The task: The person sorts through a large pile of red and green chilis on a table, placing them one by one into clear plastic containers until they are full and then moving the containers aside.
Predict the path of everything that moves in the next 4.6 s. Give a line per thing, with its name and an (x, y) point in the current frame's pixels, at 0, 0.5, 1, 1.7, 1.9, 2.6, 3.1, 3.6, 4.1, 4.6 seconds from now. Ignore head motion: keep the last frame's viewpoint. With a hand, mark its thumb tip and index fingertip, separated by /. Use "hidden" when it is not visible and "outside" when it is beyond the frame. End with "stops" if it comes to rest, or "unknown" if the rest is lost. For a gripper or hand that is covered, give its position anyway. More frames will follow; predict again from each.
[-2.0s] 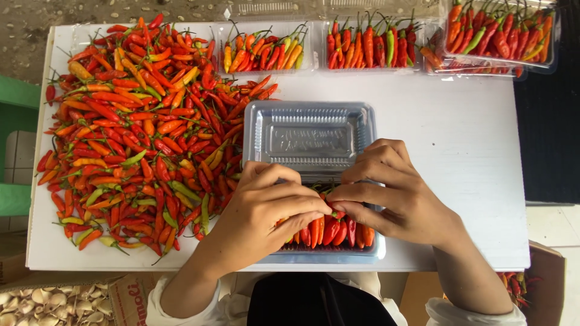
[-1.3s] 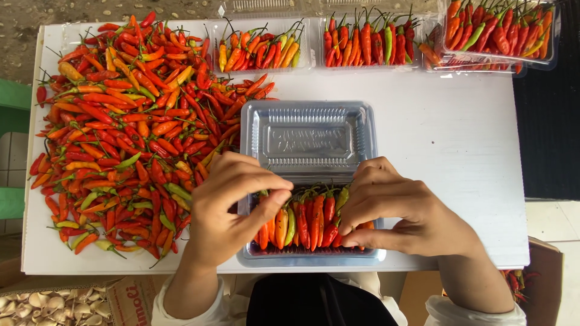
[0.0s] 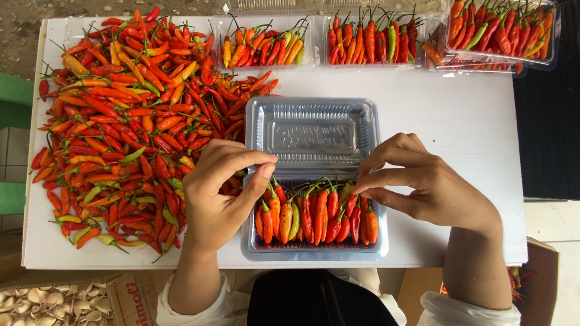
small orange chili: hidden hidden hidden hidden hidden hidden hidden (271, 185) (295, 211) hidden
yellow chili: hidden hidden hidden hidden hidden hidden hidden (194, 155) (199, 149) (233, 186)
left hand: (270, 162)/(270, 161) (243, 161)/(249, 156) (176, 138)/(191, 136) (136, 126)/(141, 115) (206, 137)/(205, 127) (228, 151)/(229, 143) (224, 150)/(222, 147) (186, 141)/(170, 115) (182, 131)/(162, 100) (215, 179)/(222, 173)
right hand: (367, 198)/(352, 191) (362, 200)/(341, 185) (358, 187)/(345, 180) (357, 167)/(345, 162) (298, 176)/(286, 170) (226, 112)/(221, 111) (217, 113)/(226, 110) (284, 183)/(270, 172) (299, 198)/(292, 195) (296, 198)/(282, 186)

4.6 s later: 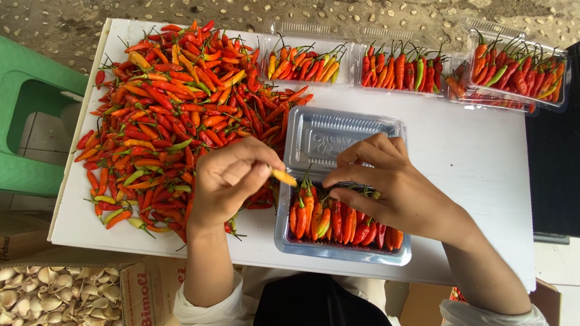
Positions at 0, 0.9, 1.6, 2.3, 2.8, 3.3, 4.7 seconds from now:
yellow chili: (285, 177) (327, 218) (324, 214) (331, 225) stops
left hand: (269, 170)/(277, 165) (321, 196)/(325, 188) (307, 169)/(312, 169) (309, 170)/(315, 170) (310, 171)/(315, 170) (312, 173)/(316, 170) (309, 202)/(301, 197)
right hand: (336, 197)/(324, 184) (338, 215)/(332, 197) (339, 208)/(330, 197) (341, 208)/(332, 206) (341, 203)/(332, 198) (338, 213)/(331, 204) (357, 202)/(345, 183)

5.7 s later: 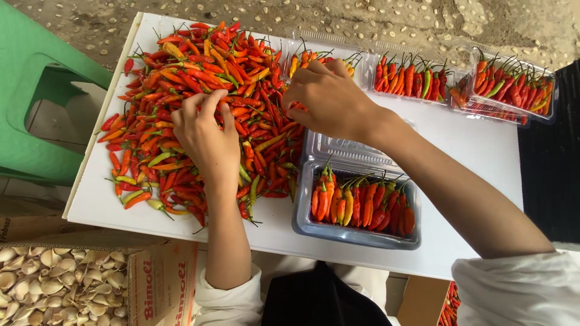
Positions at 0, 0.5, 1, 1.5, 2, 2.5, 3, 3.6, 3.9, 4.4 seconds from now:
slim red chili: hidden hidden hidden hidden (342, 130) (414, 190) (411, 206) (400, 209) stops
large crimson chili: hidden hidden hidden hidden (266, 111) (351, 151) (416, 192) (412, 188) stops
left hand: (221, 107)/(225, 93) (225, 109)/(231, 97) (224, 119)/(229, 111) (221, 101)/(224, 96) (222, 99)/(227, 90) (309, 128)/(315, 122) (416, 171)/(418, 170) (403, 171)/(412, 161) stops
right hand: (289, 113)/(290, 113) (276, 80)/(269, 73) (265, 97)/(272, 93) (266, 106)/(266, 105) (362, 110)/(359, 103) (444, 175)/(431, 169) (429, 189)/(418, 184) (414, 187)/(404, 184) (412, 187)/(406, 186) (412, 182)/(404, 186)

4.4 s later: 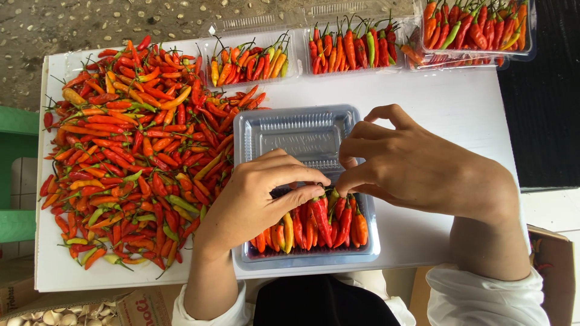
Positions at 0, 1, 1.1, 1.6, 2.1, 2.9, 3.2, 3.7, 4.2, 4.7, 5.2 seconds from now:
large crimson chili: (321, 220) (321, 216) (322, 215) (321, 210) (353, 208) (352, 219) stops
left hand: (319, 192)/(327, 182) (319, 191)/(322, 181) (318, 190)/(322, 180) (314, 189)/(314, 180) (312, 178)/(316, 171) (304, 169)/(308, 165) (264, 146)/(271, 142) (256, 136)/(264, 131) (258, 136)/(266, 133) (238, 121)/(247, 114) (239, 122)/(249, 106)
right hand: (349, 192)/(342, 198) (334, 191)/(325, 182) (326, 192)/(316, 177) (329, 210)/(316, 198) (360, 185)/(341, 182) (351, 194)/(340, 188) (338, 184)/(322, 169) (316, 207)/(310, 202) (320, 213)/(311, 201) (343, 162)/(328, 145) (346, 114)/(341, 106)

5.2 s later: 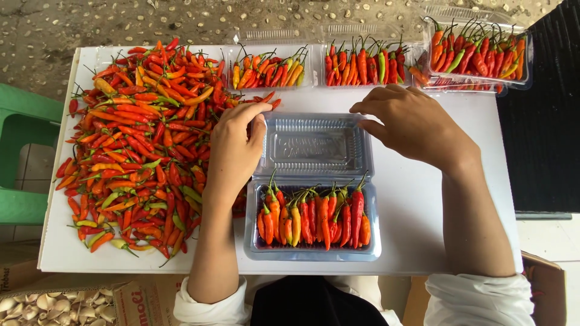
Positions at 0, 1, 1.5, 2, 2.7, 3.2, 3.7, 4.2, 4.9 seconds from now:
clear plastic clamshell container: (313, 218) (315, 223) (314, 217) (314, 219) (317, 218) (317, 217) (319, 220) (317, 220) (330, 203)
yellow chili: (295, 225) (295, 225) (295, 225) (295, 225) (295, 225) (295, 225) (303, 228) (304, 231) (320, 215)
large crimson chili: (357, 216) (357, 216) (357, 216) (357, 216) (357, 216) (357, 216) (358, 226) (358, 227) (382, 204)
left hand: (260, 119)/(269, 106) (285, 181)/(300, 179) (295, 223)/(292, 181) (296, 206)/(285, 180) (301, 210)/(277, 186) (303, 219)/(264, 187) (302, 240)/(278, 190) (280, 239)/(253, 169) (293, 225)/(300, 174)
right hand: (358, 121)/(353, 114) (387, 222)/(374, 203) (351, 233)/(332, 176) (378, 290)/(346, 187) (355, 270)/(353, 197) (355, 269)/(355, 208) (353, 270)/(367, 199) (383, 255)/(390, 205) (408, 220)/(411, 151)

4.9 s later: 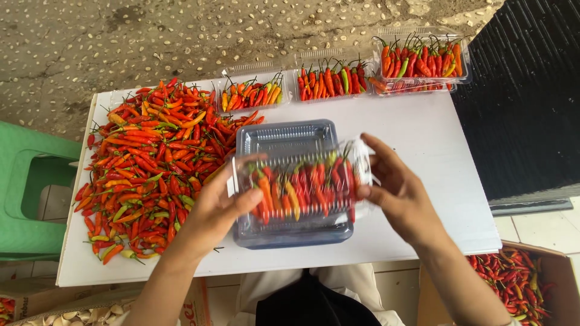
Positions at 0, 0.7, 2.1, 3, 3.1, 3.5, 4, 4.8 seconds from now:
clear plastic clamshell container: (299, 187) (401, 6) outside (362, 16) (349, 12) (335, 57) (329, 67) (328, 68)
yellow chili: (293, 199) (393, 9) outside (351, 21) (334, 16) (323, 58) (321, 71) (318, 73)
large crimson chili: (349, 188) (453, 22) (530, 3) hidden hidden hidden hidden hidden
left hand: (259, 197)/(268, 162) outside/(333, 1) (273, 15)/(288, 37) (305, 67)/(315, 58) (305, 67)/(315, 64) (279, 84)/(292, 65) (281, 63)/(287, 70) (287, 80)/(279, 62)
right hand: (360, 190)/(363, 138) outside outside (401, 1)/outside (379, 1)/(383, 4) (361, 33)/(362, 34) (353, 54)/(367, 41) (459, 49)/(469, 43)

